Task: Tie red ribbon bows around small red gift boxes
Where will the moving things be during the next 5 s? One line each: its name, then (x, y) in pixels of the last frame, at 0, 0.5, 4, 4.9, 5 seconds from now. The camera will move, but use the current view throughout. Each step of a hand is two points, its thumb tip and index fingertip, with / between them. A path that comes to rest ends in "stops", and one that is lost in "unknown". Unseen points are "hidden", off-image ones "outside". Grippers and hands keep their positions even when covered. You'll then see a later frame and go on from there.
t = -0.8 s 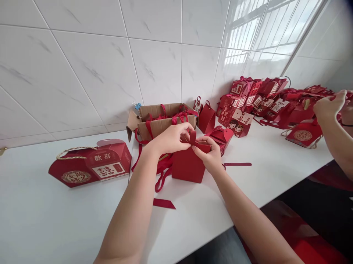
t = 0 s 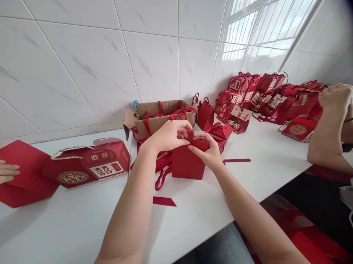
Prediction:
red triangular gift box with red strap: (189, 160) (190, 159) (240, 126) (223, 114) (223, 114)
left hand: (191, 142)/(191, 136) (194, 146)/(193, 138) (161, 169)/(170, 140) (200, 206)/(189, 189) (186, 188)/(180, 179)
right hand: (190, 146)/(195, 138) (191, 145)/(191, 142) (232, 135)/(252, 131) (235, 146)/(228, 142) (235, 146)/(228, 143)

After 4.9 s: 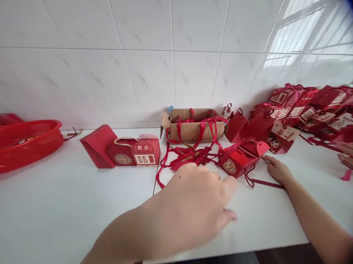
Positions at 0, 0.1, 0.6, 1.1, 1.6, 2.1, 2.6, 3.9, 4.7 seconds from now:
plain red triangular gift box: (99, 147) (99, 147) (101, 144) (171, 149) (228, 174) (246, 210) (241, 201) (254, 152) (254, 152)
gold strap handle: (186, 158) (186, 158) (186, 158) (186, 158) (186, 158) (186, 158) (187, 157) (260, 114) (251, 138)
left hand: (229, 209)/(219, 191) (217, 189)/(211, 180) (94, 132)/(86, 143) (157, 139)/(149, 131) (223, 182)/(217, 169) (222, 220)/(233, 199) (223, 227)/(229, 191) (265, 127)/(266, 118) (257, 124)/(258, 116)
right hand: (269, 165)/(261, 158) (269, 165)/(261, 159) (268, 164)/(260, 160) (268, 163)/(260, 157) (294, 153)/(298, 147) (216, 124)/(209, 124) (188, 145)/(184, 143) (266, 124)/(286, 109) (264, 129)/(265, 124)

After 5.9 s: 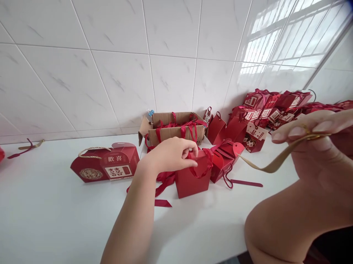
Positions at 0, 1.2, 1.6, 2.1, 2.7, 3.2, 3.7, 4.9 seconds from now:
plain red triangular gift box: (193, 176) (193, 175) (194, 177) (196, 176) (194, 177) (195, 176) (191, 188) (194, 178)
gold strap handle: (279, 160) (213, 172) (202, 174) (199, 177) (197, 172) (192, 161) (188, 161) (196, 161)
left hand: (194, 164)/(195, 163) (197, 166)/(195, 154) (195, 165)/(193, 157) (196, 163)/(188, 165) (195, 166)/(189, 164) (186, 167)/(183, 164) (180, 148)/(180, 148) (196, 164)/(200, 168)
right hand: (307, 138)/(319, 131) (216, 161)/(215, 164) (208, 161)/(206, 162) (202, 165)/(201, 166) (201, 160)/(203, 155) (203, 162)/(206, 161) (200, 176)/(204, 174) (202, 173)/(205, 171)

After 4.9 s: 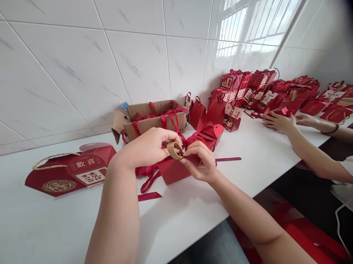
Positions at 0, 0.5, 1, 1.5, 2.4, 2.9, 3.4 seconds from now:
plain red triangular gift box: (175, 167) (180, 162) (178, 163) (178, 163) (181, 161) (178, 163) (181, 164)
left hand: (174, 152)/(180, 156) (174, 157)/(179, 158) (167, 157)/(176, 157) (164, 157)/(174, 158) (182, 156)/(178, 155) (179, 152)/(175, 154) (179, 149)/(176, 154)
right hand: (183, 160)/(185, 158) (183, 156)/(186, 155) (180, 156)/(180, 150) (181, 156)/(181, 157) (181, 154)/(182, 156) (178, 156)/(181, 155) (180, 153)/(182, 154)

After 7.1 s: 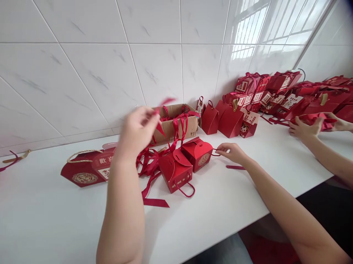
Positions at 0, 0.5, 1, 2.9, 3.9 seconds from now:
small red gift box with cord loop: (176, 170) (176, 170) (176, 170) (187, 165) (188, 165)
small red gift box with gold emblem: (197, 153) (196, 154) (205, 141) stops
red satin ribbon: (157, 121) (160, 119) (164, 115) (237, 146) (217, 157)
right hand: (216, 151)/(217, 153) (198, 163)/(201, 138) (200, 110)/(190, 111) (221, 117)/(227, 126) (195, 151)/(206, 153)

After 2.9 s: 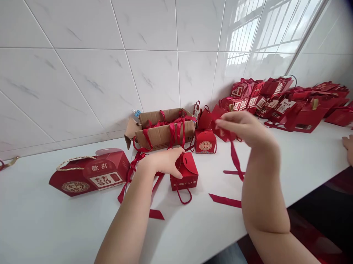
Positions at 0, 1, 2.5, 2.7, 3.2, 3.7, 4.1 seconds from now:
red satin ribbon: (234, 154) (215, 164) (201, 167) (199, 170) (199, 169) (198, 169) (200, 167)
left hand: (182, 178)/(185, 157) (186, 172)/(182, 162) (183, 153)/(182, 156) (181, 143)/(182, 145) (185, 156)/(171, 160) (174, 167)/(160, 168) (171, 166)/(161, 171)
right hand: (217, 124)/(223, 133) (192, 157)/(203, 160) (188, 158)/(194, 156) (185, 150)/(183, 147) (192, 125)/(194, 134) unknown

